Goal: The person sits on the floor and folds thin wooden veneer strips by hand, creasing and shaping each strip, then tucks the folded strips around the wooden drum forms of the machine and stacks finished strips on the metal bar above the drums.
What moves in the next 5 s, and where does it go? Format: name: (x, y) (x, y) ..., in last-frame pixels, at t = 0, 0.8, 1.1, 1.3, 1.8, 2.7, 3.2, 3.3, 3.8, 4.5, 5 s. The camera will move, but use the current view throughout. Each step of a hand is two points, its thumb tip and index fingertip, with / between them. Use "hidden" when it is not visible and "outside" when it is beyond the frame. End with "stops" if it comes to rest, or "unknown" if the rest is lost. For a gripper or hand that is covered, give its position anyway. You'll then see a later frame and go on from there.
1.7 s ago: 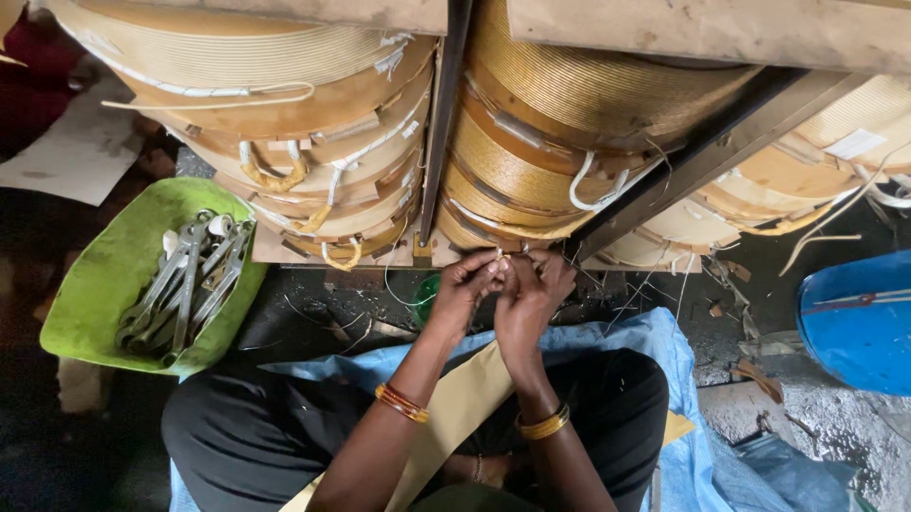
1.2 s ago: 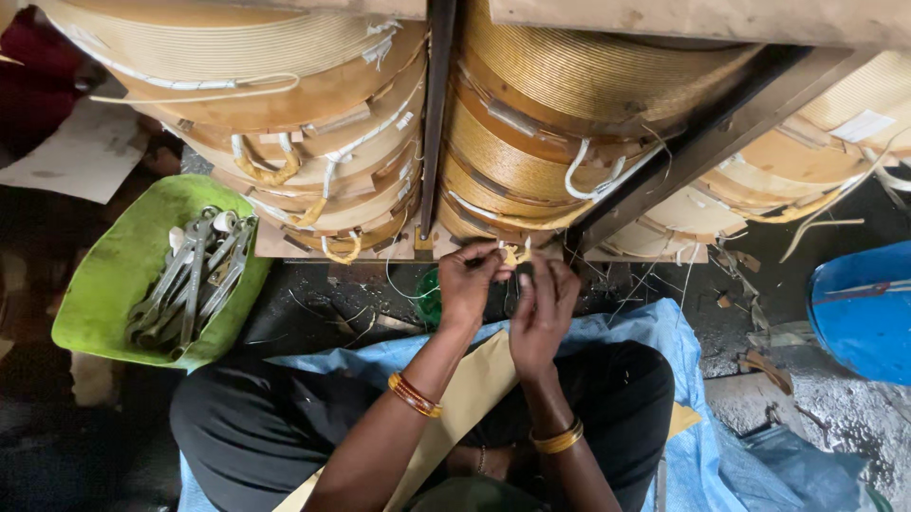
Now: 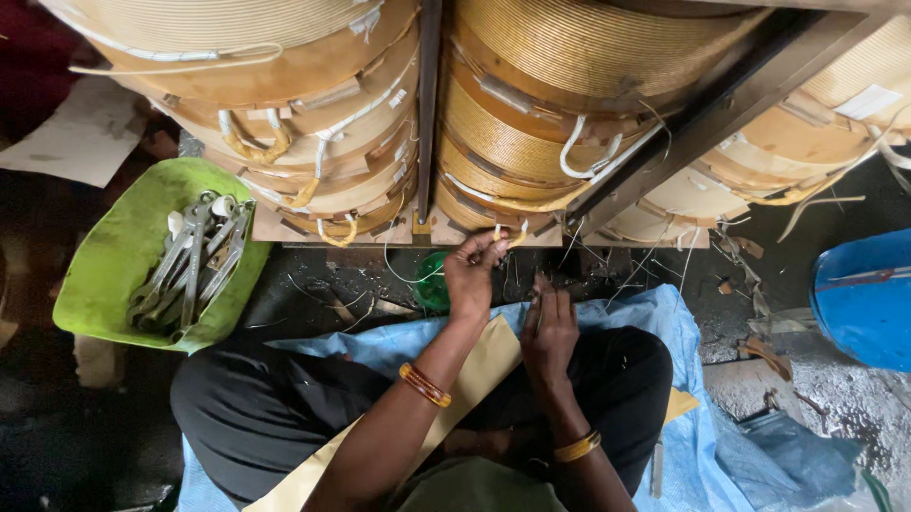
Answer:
long tan paper sheet: (448, 398) (334, 473) (335, 478) (387, 448) (454, 446) (407, 449) (373, 442) (385, 427) stops
left hand: (508, 239)/(505, 228) (467, 358)/(442, 294) (458, 362)/(449, 311) (480, 364)/(465, 355) (537, 398)/(518, 399) (547, 398)/(531, 410) (580, 397)/(569, 362) (598, 396)/(591, 360) (580, 391)/(602, 387) (581, 410)/(591, 399) (592, 418)/(603, 406)
right hand: (537, 297)/(540, 270) (502, 320)/(506, 303) (483, 325)/(496, 316) (533, 341)/(535, 345) (660, 390)/(636, 376) (641, 410)/(634, 413) (690, 416)/(680, 409) (687, 412)/(677, 406) (673, 430)/(663, 419) (654, 439)/(657, 430) (657, 446)/(672, 416)

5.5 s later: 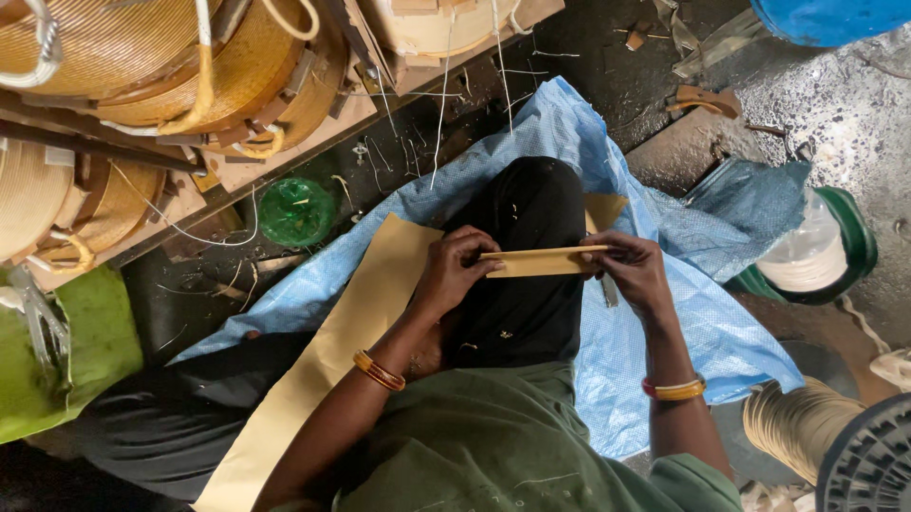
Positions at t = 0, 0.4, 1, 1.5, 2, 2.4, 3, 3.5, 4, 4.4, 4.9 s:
short tan paper strip: (542, 262) (540, 263) (541, 262) (543, 259) (511, 274) (329, 292) (275, 327) (248, 305) (261, 280) (315, 269) (301, 294)
left hand: (502, 264)/(498, 252) (496, 263)/(508, 249) (484, 268)/(505, 265) (500, 275)/(509, 267) (491, 286)/(478, 282) (309, 342)/(307, 317) (239, 360)/(263, 336) (227, 343)/(245, 331) (177, 306)/(246, 280) (286, 252)/(285, 229) (284, 245)/(276, 212)
right hand: (588, 253)/(582, 242) (596, 252)/(586, 246) (597, 252)/(586, 248) (618, 236)/(627, 203) (494, 215)/(507, 170) (410, 223)/(397, 191) (309, 240)/(272, 206) (301, 240)/(257, 206) (318, 277)/(324, 269) (325, 295)/(318, 286) (333, 265)/(296, 257)

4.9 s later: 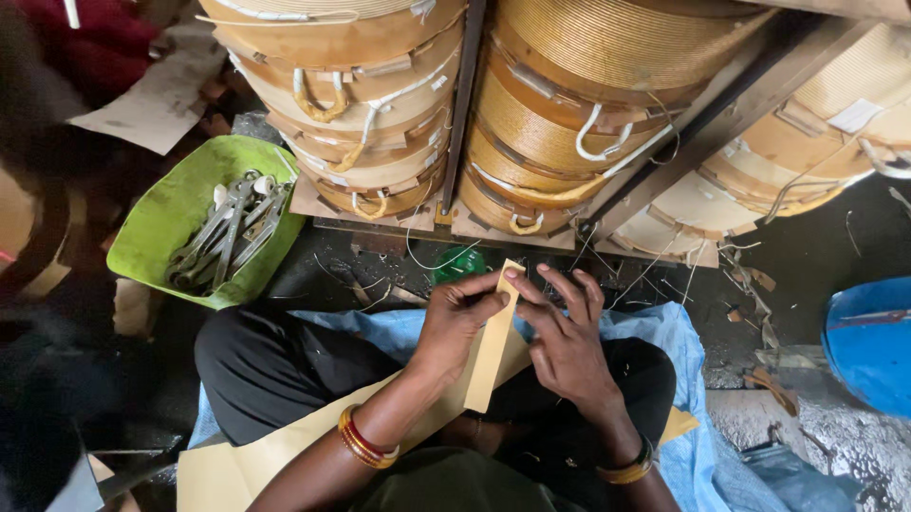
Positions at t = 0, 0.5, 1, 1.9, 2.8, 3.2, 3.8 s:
short tan paper strip: (494, 336) (514, 322) (587, 260) (585, 212) (593, 185) (589, 144) (593, 148)
left hand: (506, 299)/(513, 277) (513, 292)/(512, 255) (594, 161)/(588, 128) (604, 136)/(605, 109) (599, 124)/(598, 114) (597, 174)/(606, 149) (607, 152)/(598, 131)
right hand: (534, 332)/(522, 311) (532, 293)/(531, 271) (608, 235)/(599, 237) (591, 177)/(576, 172) (584, 164)/(569, 165) (579, 160)/(567, 134) (589, 159)/(578, 137)

